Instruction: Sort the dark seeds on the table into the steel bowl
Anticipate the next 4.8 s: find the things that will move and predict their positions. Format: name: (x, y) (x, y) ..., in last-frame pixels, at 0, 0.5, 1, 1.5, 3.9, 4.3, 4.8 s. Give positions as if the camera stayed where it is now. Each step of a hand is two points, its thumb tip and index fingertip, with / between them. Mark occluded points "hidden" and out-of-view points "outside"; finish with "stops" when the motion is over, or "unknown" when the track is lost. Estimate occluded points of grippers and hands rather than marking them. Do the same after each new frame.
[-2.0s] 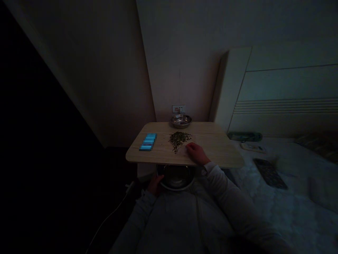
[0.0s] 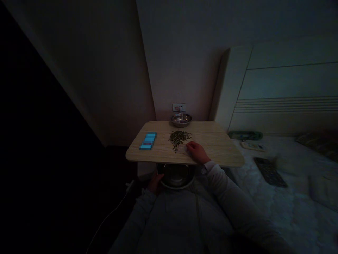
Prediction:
translucent plastic scraper: (182, 149) (181, 151) (179, 152) (178, 154) (187, 143) (187, 143) (183, 144)
right hand: (186, 145)/(186, 148) (185, 146)/(184, 149) (183, 148)/(183, 151) (182, 149)/(181, 151) (191, 141)/(188, 139) (191, 143)/(188, 139) (188, 146)/(184, 142)

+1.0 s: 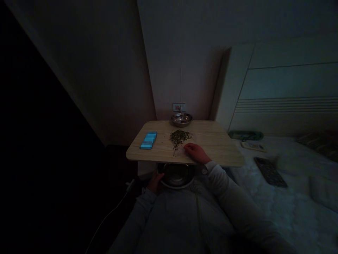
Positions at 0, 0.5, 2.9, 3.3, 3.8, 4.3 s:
translucent plastic scraper: (180, 152) (178, 153) (187, 143) (187, 143) (184, 144) (182, 146)
right hand: (184, 148)/(183, 151) (183, 149)/(181, 151) (191, 140)/(188, 139) (192, 143)/(189, 139) (189, 146)/(185, 142) (187, 148)/(183, 146)

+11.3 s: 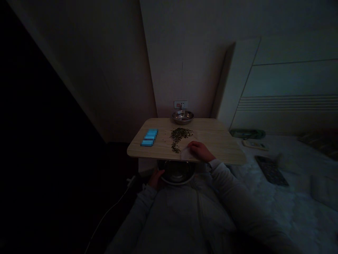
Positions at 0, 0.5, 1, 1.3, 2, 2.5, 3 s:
left hand: (166, 174)/(165, 167) (165, 170)/(165, 168) (165, 169)/(165, 166) (166, 170)/(165, 166) (166, 170)/(165, 165) (163, 167)/(163, 163) (166, 170)/(164, 164)

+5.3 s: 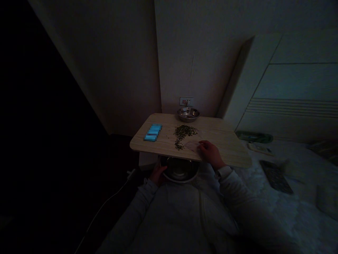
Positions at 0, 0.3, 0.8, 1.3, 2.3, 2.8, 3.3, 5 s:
translucent plastic scraper: (192, 146) (196, 140) (206, 137) (190, 142) (189, 143) (192, 146) (190, 150) (190, 149)
left hand: (168, 166)/(167, 163) (167, 166)/(167, 164) (167, 166)/(167, 164) (166, 166)/(165, 160) (166, 171)/(163, 165) (168, 175)/(163, 166) (167, 167)/(167, 163) unknown
right hand: (199, 146)/(196, 144) (203, 140)/(201, 138) (212, 138)/(210, 136) (197, 142)/(194, 139) (197, 144)/(194, 142) (199, 144)/(196, 143) (198, 146)/(195, 146) (197, 146)/(194, 146)

